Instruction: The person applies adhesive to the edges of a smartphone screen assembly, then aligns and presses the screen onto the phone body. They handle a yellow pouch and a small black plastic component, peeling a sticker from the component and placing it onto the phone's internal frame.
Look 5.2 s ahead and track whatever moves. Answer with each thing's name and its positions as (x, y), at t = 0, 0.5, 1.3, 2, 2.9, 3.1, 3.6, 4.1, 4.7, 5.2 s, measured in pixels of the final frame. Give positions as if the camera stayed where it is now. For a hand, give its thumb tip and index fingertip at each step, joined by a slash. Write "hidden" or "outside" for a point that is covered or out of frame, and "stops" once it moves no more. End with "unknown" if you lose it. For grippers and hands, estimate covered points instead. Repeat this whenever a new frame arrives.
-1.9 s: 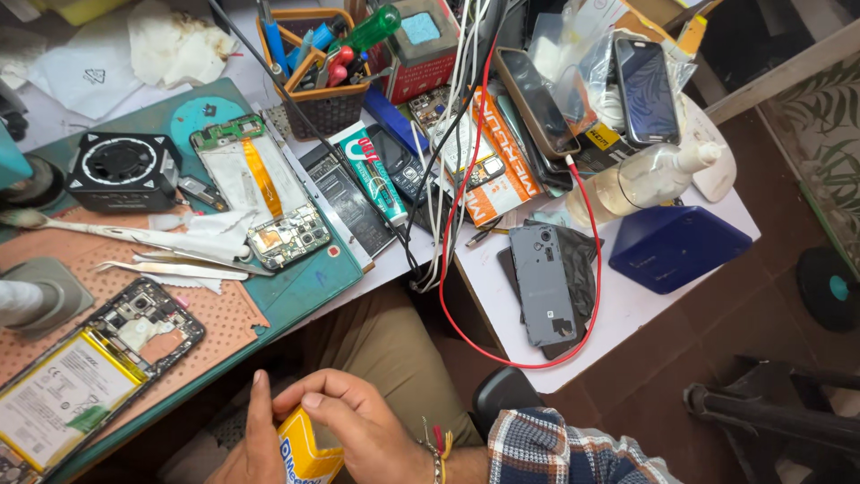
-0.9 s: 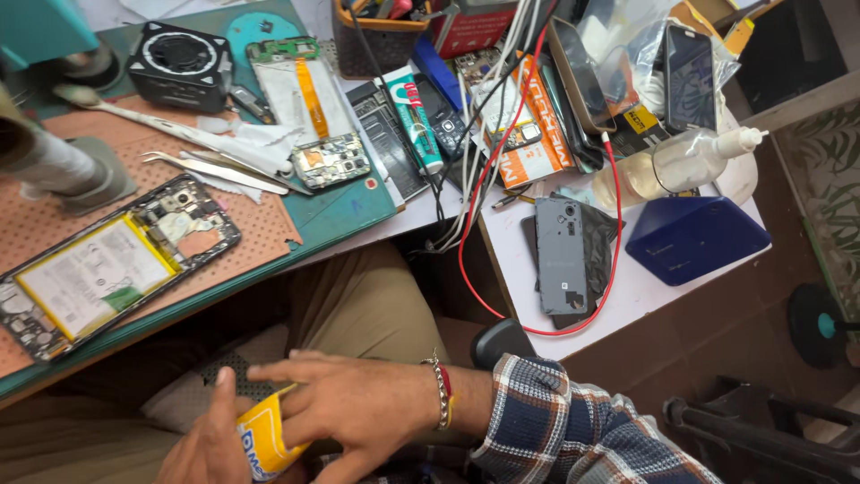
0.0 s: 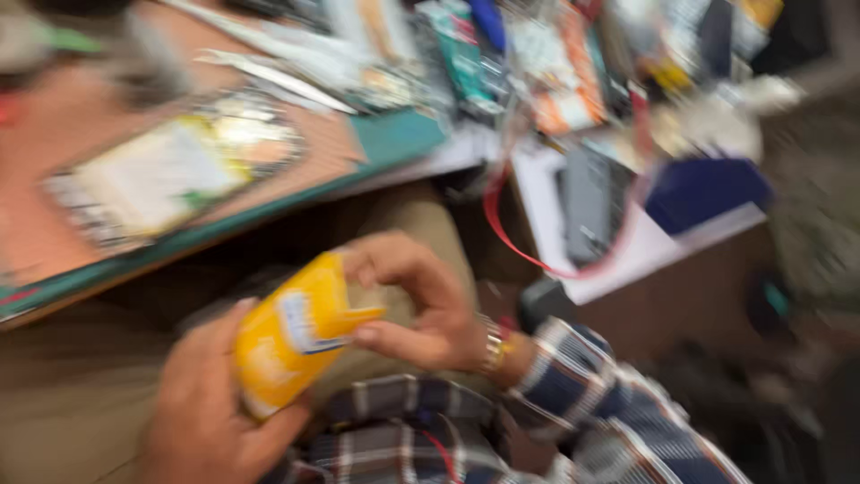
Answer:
yellow padded pouch: (296, 336) (391, 437) (361, 362) (430, 272) (426, 246) (429, 246) (439, 244) (391, 240) (481, 230) (493, 207)
gray phone back cover: (589, 204) (589, 204) (589, 204) (589, 204) (560, 194) (576, 187) (578, 180) (517, 196) (536, 183) (536, 183)
black phone screen panel: (619, 204) (619, 204) (619, 204) (619, 204) (619, 204) (582, 187) (582, 192) (634, 215) stops
left hand: (298, 389)/(240, 304) (366, 404)/(359, 324) (325, 382)/(306, 307) (360, 290)/(333, 229) (377, 236)/(398, 228) (381, 236)/(400, 226) (389, 231)/(410, 221) (350, 225)/(369, 212) (429, 216)/(440, 205) (479, 195)/(478, 178)
right hand: (348, 340)/(358, 275) (366, 426)/(366, 380) (387, 461)/(370, 369) (453, 312)/(456, 276) (524, 231)/(560, 196) (551, 221)/(578, 193) (569, 215)/(579, 190) (505, 246)/(524, 209) (589, 209)/(562, 183) (509, 248)/(539, 173)

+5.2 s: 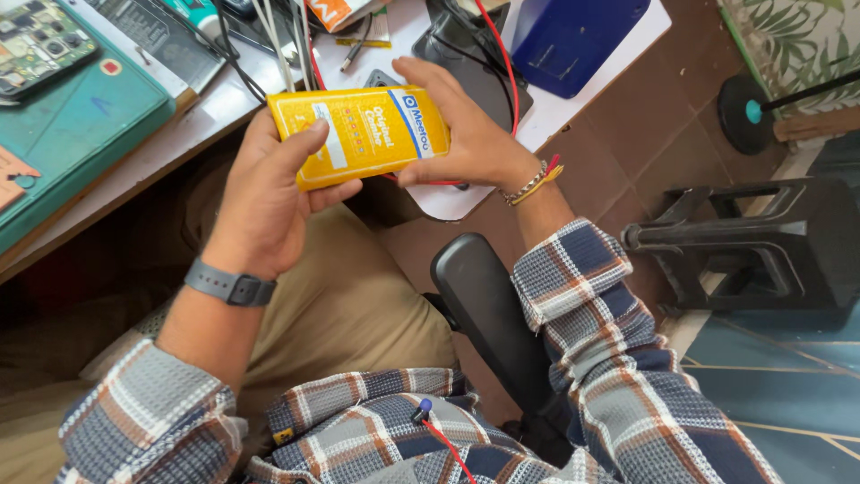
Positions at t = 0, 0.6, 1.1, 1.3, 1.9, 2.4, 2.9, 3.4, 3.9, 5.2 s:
yellow padded pouch: (357, 132) (369, 95) (377, 82) (370, 82) (358, 82) (357, 77) (326, 69) (300, 67) (290, 74) (304, 126)
black plastic motherboard cover with flap: hidden hidden hidden hidden (443, 120) (450, 122) (454, 118) (440, 118) (433, 120) (422, 134)
left hand: (317, 125)/(319, 102) (405, 139)/(353, 30) (430, 125)/(381, 38) (408, 110)/(357, 26) (368, 100)/(344, 32) (417, 127)/(386, 63) (375, 99)/(348, 35) (332, 88)/(304, 23) (311, 80)/(295, 24) (126, 125)/(294, 96)
right hand: (403, 172)/(402, 66) (385, 169)/(410, 77) (377, 168)/(415, 66) (379, 165)/(414, 68) (383, 170)/(424, 56) (383, 169)/(427, 52) (402, 129)/(431, 55) (426, 126)/(430, 76) (382, 150)/(415, 60) (397, 158)/(413, 70)

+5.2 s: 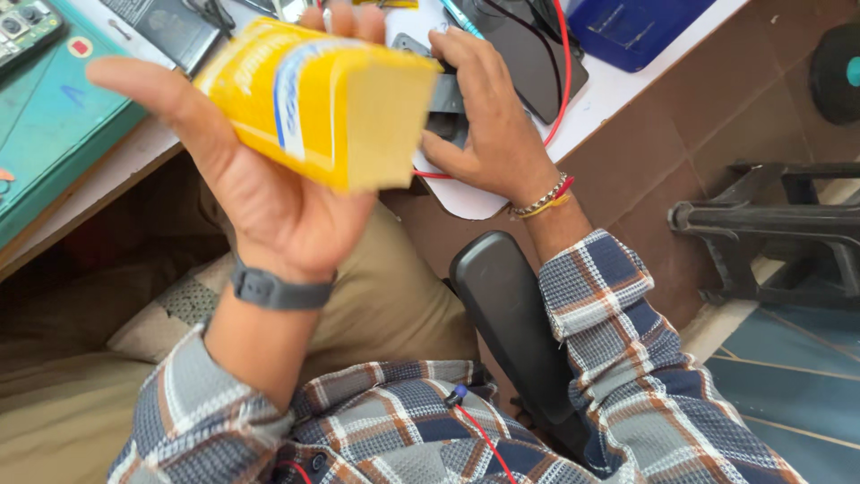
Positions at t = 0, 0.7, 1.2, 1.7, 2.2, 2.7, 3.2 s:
yellow padded pouch: (312, 102) (325, 138) (327, 102) (484, 104) (208, 112) (263, 194) (298, 205)
black plastic motherboard cover with flap: (446, 110) (434, 93) stops
left hand: (117, 101)/(301, 67) (128, 150)/(321, 100) (289, 106)/(313, 36) (530, 187)/(438, 60) (315, 149)/(312, 96) (315, 219)/(337, 191) (267, 209)/(358, 194)
right hand: (420, 137)/(439, 37) (431, 128)/(481, 21) (587, 81)/(541, 16) (500, 121)/(454, 97) (536, 63)/(499, 55) (551, 59)/(515, 49) (585, 57)/(568, 33)

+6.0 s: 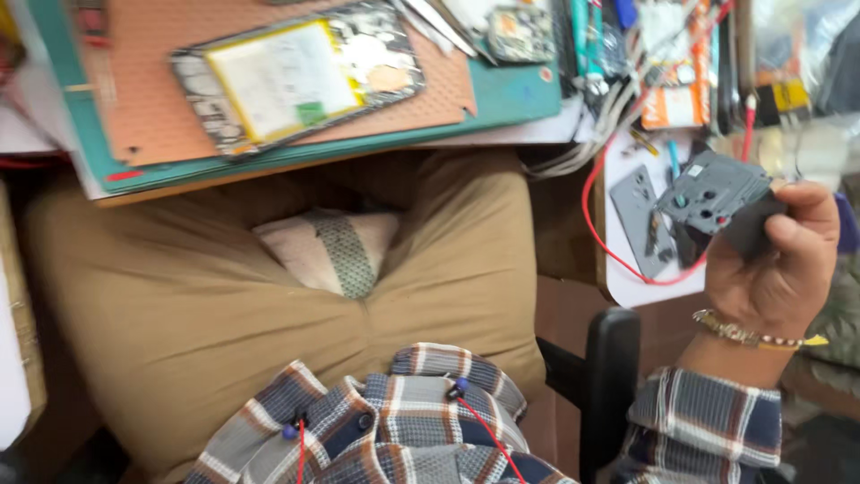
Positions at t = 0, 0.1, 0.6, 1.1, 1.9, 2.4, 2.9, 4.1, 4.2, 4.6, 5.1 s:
black plastic motherboard cover with flap: (719, 199) (659, 196) (472, 116) (428, 120) (411, 112) (443, 106) (460, 112) (423, 260) (418, 252) (406, 247) (396, 245)
open phone body with battery: (296, 77) (296, 77) (296, 77) (296, 77) (310, 92) (309, 99) (302, 119) (407, 289) (405, 293) (395, 285) (386, 282)
left hand: (121, 461)/(111, 438) (119, 460)/(107, 436) (161, 345)/(109, 265) (339, 144)/(297, 73) (334, 153)/(295, 46) (322, 187)/(300, 65) (309, 190)/(268, 57) (392, 291)/(377, 202) (396, 302)/(380, 203) (389, 303)/(374, 209) (359, 267)/(374, 222)
right hand: (768, 219)/(772, 208) (721, 216)/(723, 205) (522, 143)/(534, 122) (475, 156)/(483, 126) (410, 125)/(445, 66) (461, 104)/(475, 81) (488, 106)/(499, 87) (446, 239)/(468, 193) (440, 241)/(461, 201) (429, 235)/(448, 197) (419, 238)/(439, 207)

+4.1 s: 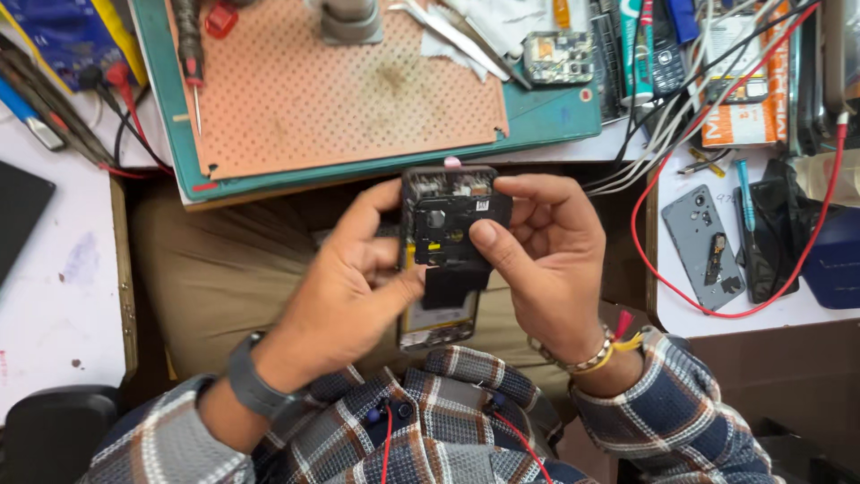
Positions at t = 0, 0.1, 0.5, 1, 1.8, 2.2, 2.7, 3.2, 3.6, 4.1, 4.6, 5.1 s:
black plastic motherboard cover with flap: (457, 239) (453, 233) (444, 232) (434, 229) (432, 226) (494, 201) (506, 180) (456, 192) (435, 215) (432, 253) (424, 268) (432, 265)
open phone body with battery: (441, 266) (439, 272) (431, 265) (425, 262) (424, 272) (391, 242) (323, 109) (312, 133) (330, 149) stops
left hand: (427, 269)/(417, 186) (430, 281)/(420, 189) (423, 283)/(414, 194) (396, 245)/(413, 206) (399, 233)/(419, 207) (350, 185)/(371, 164) (262, 117)/(256, 113) (261, 190)/(233, 162) (302, 232)/(274, 190) (384, 256)/(379, 256) (392, 279)/(364, 279) (382, 279)/(366, 278)
right hand: (481, 219)/(504, 175) (475, 224)/(497, 185) (465, 221)/(485, 184) (456, 226)/(476, 196) (455, 220)/(472, 185) (509, 188)/(532, 149) (531, 173)/(566, 123) (480, 195)/(515, 136) (458, 222)/(478, 154) (424, 274)/(427, 224) (413, 286)/(411, 253) (417, 283)/(419, 253)

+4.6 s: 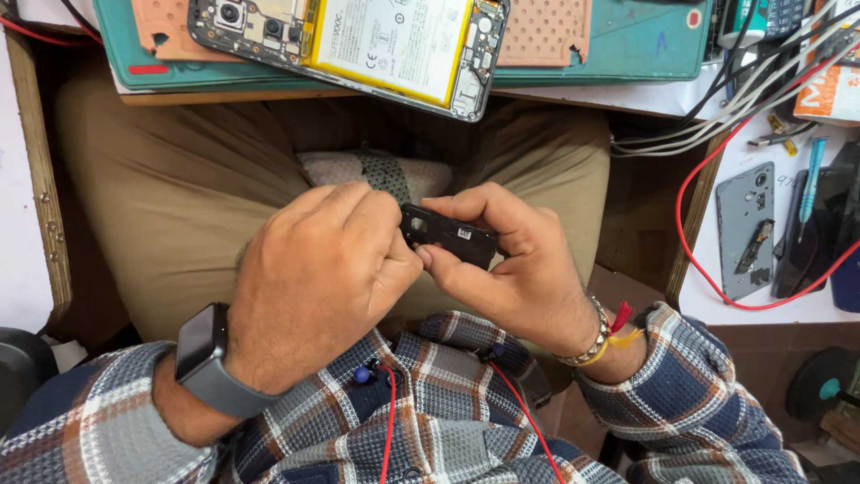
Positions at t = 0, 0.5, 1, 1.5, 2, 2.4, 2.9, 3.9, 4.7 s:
black plastic motherboard cover with flap: (450, 238) (460, 235) (472, 230) (450, 237) (464, 215) (471, 228) (447, 240) (459, 232) (462, 232)
left hand: (408, 247)/(372, 246) (397, 249)/(375, 244) (385, 226)/(373, 232) (405, 243)/(377, 246) (373, 218)/(366, 231) (378, 206)/(373, 217) (395, 235)/(367, 234) (397, 215)/(388, 208) (366, 193)/(350, 197)
right hand: (431, 257)/(433, 214) (438, 255)/(444, 215) (452, 243)/(454, 201) (428, 254)/(436, 212) (439, 235)/(445, 197) (451, 245)/(456, 202) (428, 257)/(429, 222) (444, 246)/(447, 219) (445, 250)/(450, 222)

